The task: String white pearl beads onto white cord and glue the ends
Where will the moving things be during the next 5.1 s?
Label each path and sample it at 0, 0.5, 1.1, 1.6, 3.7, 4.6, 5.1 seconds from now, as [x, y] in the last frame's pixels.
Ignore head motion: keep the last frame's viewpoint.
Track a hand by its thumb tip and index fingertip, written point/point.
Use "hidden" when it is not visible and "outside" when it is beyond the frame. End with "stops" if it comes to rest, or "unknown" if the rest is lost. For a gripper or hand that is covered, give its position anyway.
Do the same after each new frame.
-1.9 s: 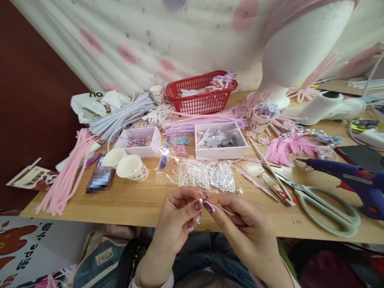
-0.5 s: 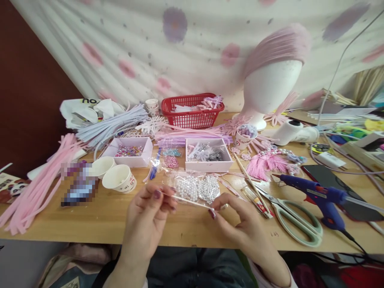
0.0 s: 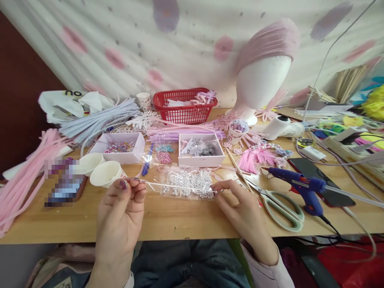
white cord with beads: [174, 187] [195, 205] [198, 220] [202, 218] [216, 201] stops
left hand: [134, 182]/[130, 184] [187, 214]/[187, 217] [187, 214]/[191, 223] [183, 210]/[186, 217] unknown
right hand: [220, 193]/[215, 192] [223, 207]/[219, 194] [195, 223]/[191, 227] [194, 220]/[188, 222] [226, 190]/[226, 188] [241, 190]/[240, 190] [232, 188]/[231, 188]

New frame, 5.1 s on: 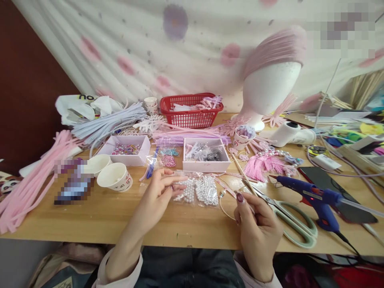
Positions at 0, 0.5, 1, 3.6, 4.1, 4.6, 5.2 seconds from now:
left hand: [174, 184]/[173, 177] [184, 186]/[176, 182] [185, 188]/[201, 189] [196, 192]/[203, 191] [199, 191]/[203, 191] [197, 189]/[199, 192] [193, 188]/[199, 191]
right hand: [238, 197]/[236, 196] [220, 199]/[217, 201] [217, 204]/[212, 205] unknown

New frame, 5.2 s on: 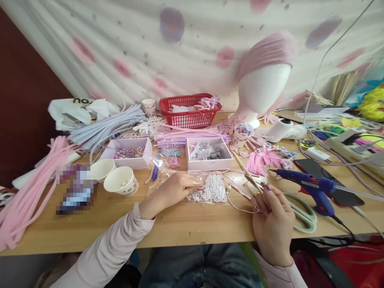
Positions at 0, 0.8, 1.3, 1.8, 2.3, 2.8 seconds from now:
left hand: [201, 187]/[207, 189] [196, 180]/[198, 180] [190, 177]/[192, 179] [186, 173]/[186, 182] [186, 172]/[192, 170] [183, 193]/[184, 209]
right hand: [261, 188]/[265, 191] [256, 190]/[266, 200] [255, 190]/[263, 197] unknown

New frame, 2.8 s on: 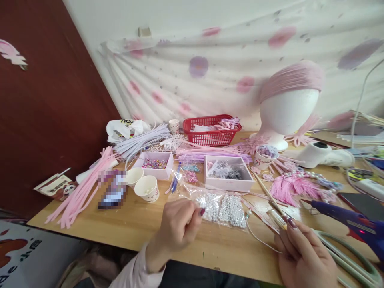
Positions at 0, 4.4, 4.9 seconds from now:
left hand: [199, 206]/[199, 222] [175, 207]/[180, 203] [175, 211]/[179, 208]

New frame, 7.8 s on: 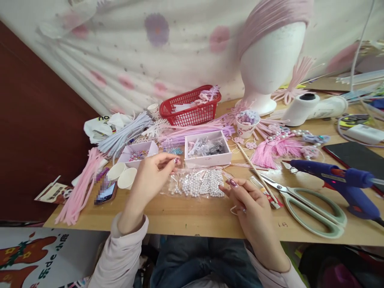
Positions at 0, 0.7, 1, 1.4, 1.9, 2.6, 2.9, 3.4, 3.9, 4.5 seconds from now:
white cord with beads: [234, 210] [229, 208] [239, 206] [244, 206] [248, 208] [252, 211] [252, 211] [253, 211] [254, 212] [255, 214]
left hand: [174, 161]/[178, 159] [148, 172]/[157, 165] [154, 156]/[153, 152] [164, 158]/[169, 158] [177, 159]/[176, 153] [176, 157]/[175, 152] [174, 159]/[173, 152] [174, 159]/[172, 154] [175, 163]/[176, 162] [178, 161]/[178, 161]
right hand: [229, 180]/[230, 185] [225, 182]/[229, 184] [254, 173]/[268, 192] [251, 175]/[256, 179] [258, 178]/[258, 181] [257, 183]/[259, 182] [254, 182]/[256, 182] stops

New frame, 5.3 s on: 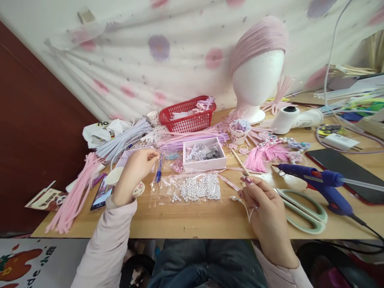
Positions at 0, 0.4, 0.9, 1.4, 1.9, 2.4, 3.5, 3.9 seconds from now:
white cord with beads: [246, 208] [237, 206] [226, 211] [222, 210] [227, 208] [196, 201] [224, 200] [223, 202]
small pink bead: [160, 155] [159, 191] [183, 211] [173, 203] [183, 208] [179, 202] [165, 206] [177, 207]
left hand: [160, 157]/[161, 159] [160, 190]/[164, 213] [182, 210]/[183, 207] [172, 203]/[177, 208] [182, 208]/[182, 209] [180, 201]/[187, 208] [162, 199]/[170, 219] [177, 208]/[176, 206]
right hand: [243, 180]/[243, 179] [247, 181]/[247, 184] [238, 187]/[242, 193] [225, 191]/[229, 196] [237, 188]/[238, 195] [197, 191]/[199, 197] [233, 165]/[238, 171] [230, 168]/[235, 174]

